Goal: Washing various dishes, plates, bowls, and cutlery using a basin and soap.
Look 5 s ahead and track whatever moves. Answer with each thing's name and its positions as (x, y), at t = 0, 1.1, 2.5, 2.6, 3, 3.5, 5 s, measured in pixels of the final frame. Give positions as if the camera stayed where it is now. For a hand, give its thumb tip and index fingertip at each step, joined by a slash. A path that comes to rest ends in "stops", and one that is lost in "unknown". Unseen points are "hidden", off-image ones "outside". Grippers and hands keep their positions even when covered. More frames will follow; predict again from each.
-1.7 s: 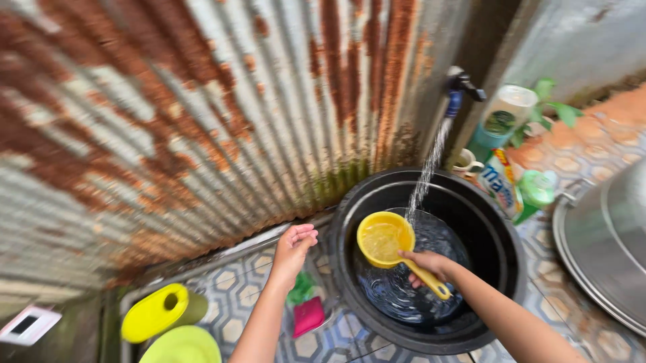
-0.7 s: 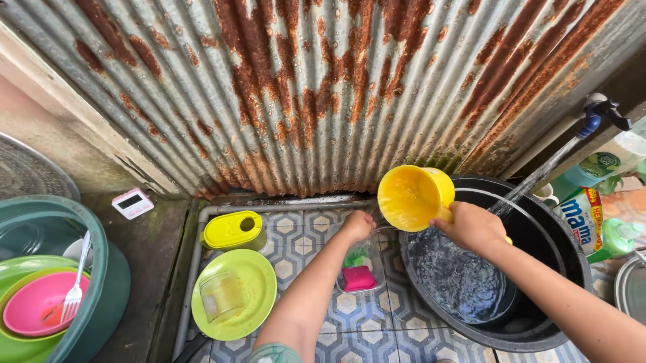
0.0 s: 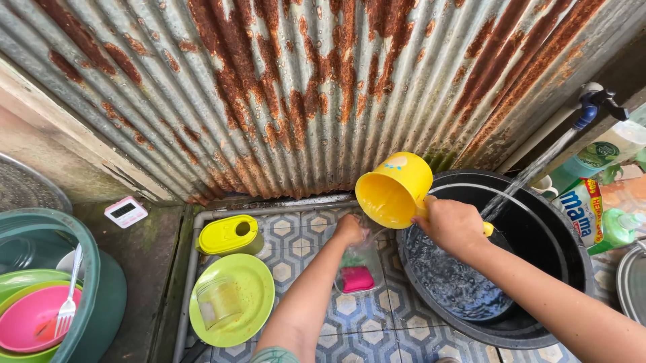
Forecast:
yellow plastic water dipper: (395, 191) (465, 206) hidden hidden hidden hidden (430, 254)
green plate with nested bowls and fork: (34, 316) (34, 316) (16, 339) (18, 337) outside outside (296, 243)
left hand: (368, 230)/(364, 232) (282, 241)/(274, 244) outside outside outside outside (267, 268)/(258, 256)
right hand: (413, 220)/(434, 214) (471, 236)/(491, 248) (36, 303)/(19, 285) (46, 302)/(31, 289) (21, 298)/(16, 291) outside (372, 211)/(369, 199)

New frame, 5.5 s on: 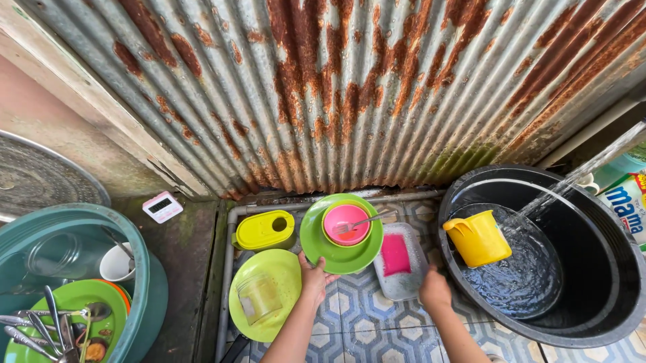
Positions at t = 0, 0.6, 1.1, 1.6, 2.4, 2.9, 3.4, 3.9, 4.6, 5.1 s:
yellow plastic water dipper: (478, 239) (478, 239) (485, 236) (483, 241) (407, 200) (379, 188) (510, 243) (513, 266) stops
clear soap tray with pink sponge: (400, 261) (423, 282) (413, 284) stops
clear ribbed drinking glass: (259, 297) (259, 297) (259, 297) (259, 297) (259, 297) (259, 297) (259, 297) (270, 287) (399, 218) (385, 224)
left hand: (323, 256)/(313, 248) (325, 258)/(314, 254) (326, 259)/(307, 253) (359, 242)/(356, 246) (354, 213)/(359, 212) (356, 226)/(350, 222) (265, 261)/(253, 258) (265, 293)/(249, 295) (304, 272)/(301, 272) (270, 275)/(269, 271)
right hand: (429, 278)/(432, 270) (441, 252)/(442, 256) (463, 244)/(463, 250) (466, 261)/(469, 265) (399, 245)/(404, 244) (386, 247)/(393, 236) (495, 259)/(520, 268) (310, 281)/(313, 244) (393, 230)/(405, 232) (382, 235)/(396, 220)

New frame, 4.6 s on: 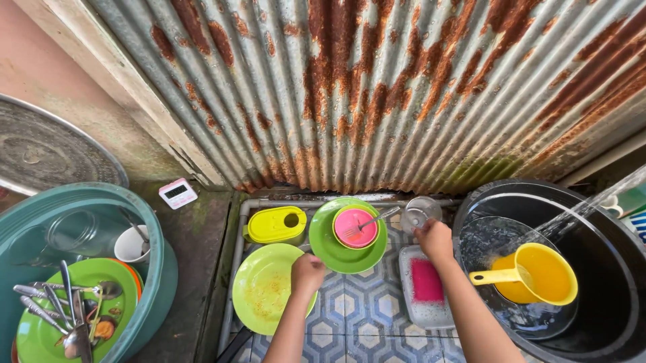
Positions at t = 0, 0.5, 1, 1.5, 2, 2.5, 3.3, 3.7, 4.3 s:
green plate with nested bowls and fork: (348, 234) (348, 234) (345, 233) (318, 268) (283, 286) (282, 287) (278, 283) stops
clear ribbed drinking glass: (421, 216) (405, 222) (414, 216) stops
wide clear plastic cup: (73, 234) (73, 234) (73, 234) (73, 234) (73, 234) (73, 234) (73, 234) (73, 234) (86, 213)
metal spoon: (137, 230) (137, 230) (137, 230) (137, 230) (137, 230) (137, 230) (137, 230) (137, 230) (132, 200)
left hand: (322, 261)/(318, 261) (288, 262)/(287, 258) (312, 244)/(311, 240) (280, 289)/(280, 288) (248, 316)/(243, 311) (255, 275)/(246, 269) (162, 198)/(156, 192) (68, 238)/(33, 232) (103, 229)/(88, 229)
right hand: (414, 228)/(426, 231) (401, 233)/(416, 219) (374, 240)/(377, 230) (353, 272)/(356, 261) (321, 283)/(327, 277) (352, 253)/(346, 232) (297, 205)/(294, 196) (127, 249)/(117, 231) (153, 250)/(126, 225)

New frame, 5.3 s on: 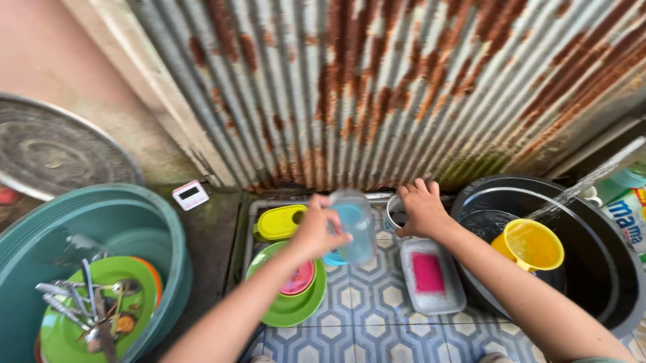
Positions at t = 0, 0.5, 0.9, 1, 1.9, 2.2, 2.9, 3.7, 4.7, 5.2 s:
yellow plastic water dipper: (529, 245) (529, 245) (529, 245) (529, 245) (526, 234) (522, 185) (457, 173) (463, 189) (463, 190) (478, 183)
wide clear plastic cup: (350, 226) (373, 271) (376, 276) (374, 272) (374, 272) (374, 272) (374, 272) (374, 272) (374, 272) hidden
white mug with blue lettering: (398, 214) (396, 226) (391, 233) (404, 229) (404, 229) (404, 229) (404, 229) (404, 229) (395, 224) (394, 202)
metal spoon: hidden hidden hidden hidden (405, 215) (405, 215) (369, 225) (335, 235) (336, 229) (336, 229)
left hand: (349, 240)/(334, 232) (372, 293)/(365, 286) (386, 293)/(379, 266) (389, 275)/(380, 251) (374, 212)/(373, 205) (401, 211)/(399, 200) (410, 212)/(407, 211) (330, 222)/(329, 218) (396, 226)/(380, 208) (387, 187)/(387, 200)
right hand: (400, 233)/(396, 191) (399, 245)/(396, 211) (398, 240)/(390, 217) (403, 236)/(401, 201) (516, 236)/(520, 237) (536, 205)/(545, 217) (473, 202)/(487, 196) (483, 207)/(491, 218) (486, 215)/(496, 213) (499, 207)/(502, 212)

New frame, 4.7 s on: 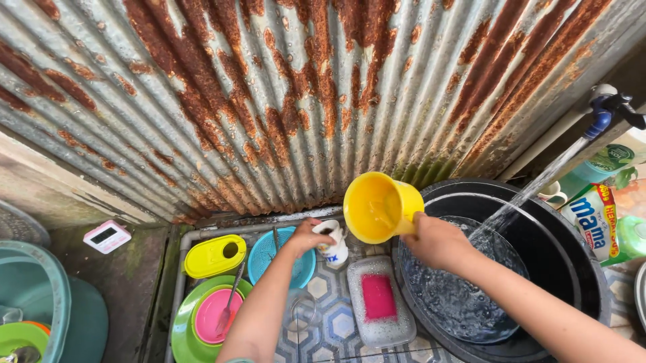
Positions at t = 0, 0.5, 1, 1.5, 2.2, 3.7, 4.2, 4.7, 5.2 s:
yellow plastic water dipper: (382, 208) (400, 197) (352, 202) (391, 183) (486, 268) hidden hidden hidden hidden
white mug with blue lettering: (331, 242) (333, 217) (336, 236) (330, 230) (332, 235) hidden (313, 243) stops
stack of green and orange plates with cutlery: (22, 344) (22, 344) (22, 344) (22, 344) (22, 344) (22, 344) (42, 362) (68, 348) outside
left hand: (334, 244)/(321, 223) (325, 200)/(329, 214) (341, 252)/(328, 214) (331, 213)/(326, 216) (334, 253)/(332, 219) outside outside outside/(26, 356) outside
right hand: (404, 236)/(418, 230) (419, 224)/(428, 227) (381, 249)/(378, 239) (426, 240)/(425, 240) (484, 288)/(487, 285) (28, 306)/(31, 290) (71, 326)/(91, 316) (98, 317)/(102, 320) (63, 316)/(68, 327)

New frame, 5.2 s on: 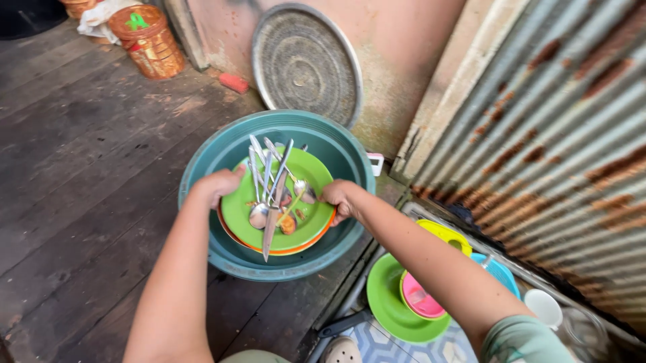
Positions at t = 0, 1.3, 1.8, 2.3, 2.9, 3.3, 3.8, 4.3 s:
stack of green and orange plates with cutlery: (277, 201) (504, 274) (507, 292) (500, 293) (507, 293) (490, 287) (491, 288) (510, 295)
left hand: (244, 166)/(241, 183) (474, 231)/(451, 223) (467, 252)/(449, 255) (459, 261)/(446, 263) (464, 269)/(452, 267) (447, 262)/(438, 263) (448, 247)/(433, 246) (299, 161)/(287, 156)
right hand: (317, 199)/(313, 208) (536, 286)/(531, 281) (535, 298)/(526, 293) (526, 298)/(517, 298) (529, 295)/(524, 284) (512, 292)/(511, 283) (514, 292)/(535, 285) (395, 210)/(394, 199)

